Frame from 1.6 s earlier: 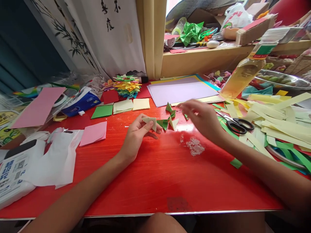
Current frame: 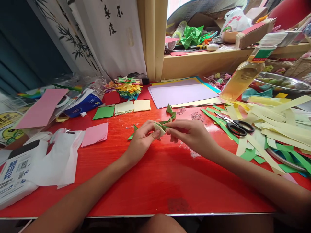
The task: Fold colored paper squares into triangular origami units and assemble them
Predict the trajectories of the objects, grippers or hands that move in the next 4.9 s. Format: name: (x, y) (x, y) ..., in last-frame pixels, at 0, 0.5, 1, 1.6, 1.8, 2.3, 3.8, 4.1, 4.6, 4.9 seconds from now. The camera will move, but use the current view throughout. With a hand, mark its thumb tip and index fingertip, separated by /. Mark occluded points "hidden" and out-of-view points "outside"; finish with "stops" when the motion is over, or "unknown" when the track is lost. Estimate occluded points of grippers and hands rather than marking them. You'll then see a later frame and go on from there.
green folded origami unit: (164, 126) (162, 127) (174, 119) (175, 122) (175, 122) (174, 124) (173, 126) (173, 125) (171, 130) (168, 130)
left hand: (162, 130)/(165, 137) (164, 132)/(164, 140) (162, 129)/(164, 130) (162, 130)/(161, 127) (162, 130)/(160, 127) (161, 129)/(159, 126) (161, 132)/(161, 129) (159, 128)/(161, 126) (160, 132)/(167, 130) (164, 132)/(164, 136)
right hand: (169, 129)/(164, 132) (164, 137)/(162, 127) (174, 119)/(172, 125) (173, 127)/(169, 128) (172, 128)/(169, 128) (172, 128)/(169, 130) (171, 129)/(170, 133) (168, 128)/(178, 143) (166, 133)/(179, 145) (166, 138)/(174, 151)

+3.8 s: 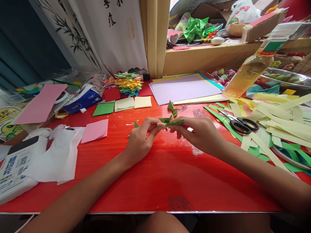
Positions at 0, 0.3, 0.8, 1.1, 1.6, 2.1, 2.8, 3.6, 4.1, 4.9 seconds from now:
cream folded origami unit: (161, 124) (160, 123) (162, 129) (159, 127) (149, 122) (148, 121) (148, 121) (154, 131) (155, 130) (154, 133)
green folded origami unit: (175, 123) (175, 121) (173, 127) (170, 127) (160, 119) (159, 118) (160, 119) (160, 119) (160, 119) (160, 122)
green folded origami unit: (175, 113) (175, 113) (175, 113) (175, 113) (175, 113) (174, 112) (185, 109) (178, 118) (178, 121) (177, 127)
left hand: (162, 129)/(162, 126) (160, 125)/(163, 122) (162, 129)/(169, 127) (166, 129)/(166, 133) (159, 121)/(157, 124) (158, 120)/(156, 123) (159, 121)/(156, 122) (161, 122)/(161, 121) (161, 122)/(162, 121) (163, 124)/(164, 123)
right hand: (173, 126)/(171, 130) (170, 125)/(180, 140) (168, 130)/(180, 143) (168, 135)/(175, 148) (179, 117)/(174, 111) (178, 116)/(177, 107) (182, 111)/(177, 108) (173, 122)/(171, 124) (174, 124)/(172, 125) (174, 130)/(168, 130)

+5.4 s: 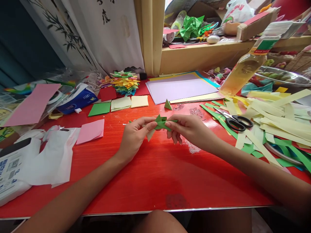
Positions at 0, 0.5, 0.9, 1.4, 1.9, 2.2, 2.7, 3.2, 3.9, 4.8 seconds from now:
cream folded origami unit: (150, 135) (141, 127) (144, 129) (145, 130) (147, 136) (157, 144) (167, 134) (167, 130) (167, 128) (159, 131)
green folded origami unit: (158, 122) (145, 113) (150, 116) (151, 117) (156, 125) (161, 129) (158, 122) (156, 122) stops
green folded origami unit: (168, 125) (153, 111) (159, 116) (160, 116) (165, 127) (169, 130) (173, 110) (170, 114) (173, 115) (169, 132)
green folded origami unit: (164, 119) (164, 119) (164, 119) (154, 127) (152, 127) stops
left hand: (156, 123)/(158, 121) (145, 113)/(146, 112) (149, 116)/(150, 116) (150, 116)/(151, 117) (154, 124)/(150, 116) (163, 133)/(164, 123) (161, 127)/(160, 125) stops
right hand: (167, 123)/(169, 133) (169, 118)/(167, 112) (167, 124)/(164, 118) (162, 132)/(161, 130) (164, 137)/(165, 132) (166, 132)/(162, 126) (178, 110)/(177, 110) (174, 116)/(173, 116) (177, 117)/(177, 114) (181, 136)/(168, 138)

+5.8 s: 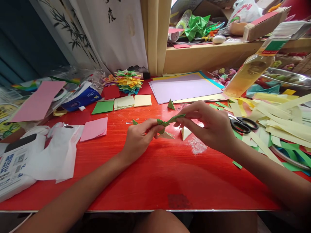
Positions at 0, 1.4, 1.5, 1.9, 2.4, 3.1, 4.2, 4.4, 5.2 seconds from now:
cream folded origami unit: (167, 135) (163, 165) (163, 167) (165, 151) (165, 143) (166, 142) (173, 141) (173, 141) (172, 143)
green folded origami unit: (162, 123) (165, 149) (166, 152) (161, 138) (155, 133) (155, 132) (161, 133) stops
green folded origami unit: (176, 118) (181, 142) (182, 145) (171, 124) (161, 116) (159, 114) (163, 116) stops
green folded origami unit: (171, 105) (171, 105) (170, 104) (180, 99) (180, 103) (178, 111) (181, 111) stops
left hand: (162, 127)/(163, 127) (175, 142)/(164, 148) (177, 144)/(164, 150) (168, 128)/(165, 125) (161, 120)/(154, 121) (159, 118)/(156, 116) (163, 122)/(162, 123) stops
right hand: (180, 121)/(179, 119) (178, 109)/(171, 104) (175, 110)/(168, 109) (183, 101)/(182, 101) (181, 106)/(175, 104) (176, 115)/(173, 106) (179, 112)/(179, 120) (179, 110)/(178, 118) (179, 113)/(177, 118)

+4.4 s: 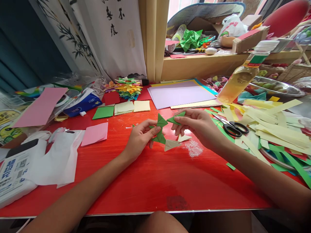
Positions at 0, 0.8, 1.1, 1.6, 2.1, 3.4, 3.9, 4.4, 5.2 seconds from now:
cream folded origami unit: (171, 145) (170, 146) (168, 147) (168, 147) (166, 152) (158, 138) (159, 140) stops
green folded origami unit: (160, 137) (159, 138) (158, 139) (158, 139) (158, 142) (147, 130) (149, 132) stops
green folded origami unit: (161, 121) (162, 122) (162, 122) (162, 122) (163, 126) (147, 114) (149, 115) stops
green folded origami unit: (176, 118) (177, 119) (176, 119) (176, 120) (174, 122) (154, 110) (157, 112) stops
cream folded origami unit: (184, 138) (184, 138) (184, 138) (184, 138) (184, 138) (184, 138) (184, 138) (184, 138) (152, 144)
left hand: (161, 127)/(161, 128) (161, 126)/(161, 129) (161, 126)/(161, 130) (161, 127)/(161, 130) (162, 130)/(162, 133) (146, 117)/(145, 123) (148, 120)/(148, 125) stops
right hand: (176, 117)/(175, 123) (176, 119)/(174, 123) (175, 120)/(174, 125) (174, 120)/(174, 125) (171, 124)/(170, 129) unknown

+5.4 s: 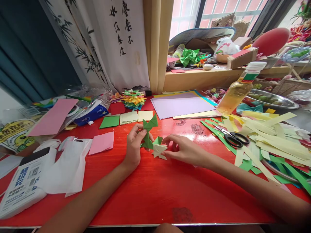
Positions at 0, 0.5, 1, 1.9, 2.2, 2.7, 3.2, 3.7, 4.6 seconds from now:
cream folded origami unit: (158, 150) (161, 155) (170, 155) (174, 148) (175, 145) (177, 147) (178, 148) stops
green folded origami unit: (147, 142) (152, 146) (161, 151) (164, 148) (166, 144) (166, 146) stops
green folded origami unit: (146, 126) (156, 130) (159, 135) (158, 139) stops
green folded origami unit: (154, 122) (165, 128) (167, 133) (165, 135) stops
cream folded origami unit: (162, 154) (172, 133) (178, 128) (180, 131) (180, 132) (181, 134) stops
left hand: (147, 130)/(148, 132) (155, 134)/(155, 136) (166, 140)/(165, 141) (167, 141)/(169, 139) (165, 140)/(166, 137) (166, 140)/(166, 138) stops
right hand: (163, 152)/(164, 146) (172, 135)/(173, 140) (178, 131)/(177, 131) (180, 135)/(179, 133) (180, 136)/(175, 135) (180, 138)/(176, 136) (180, 139)/(176, 136) (180, 139)/(176, 136) (179, 139)/(173, 138)

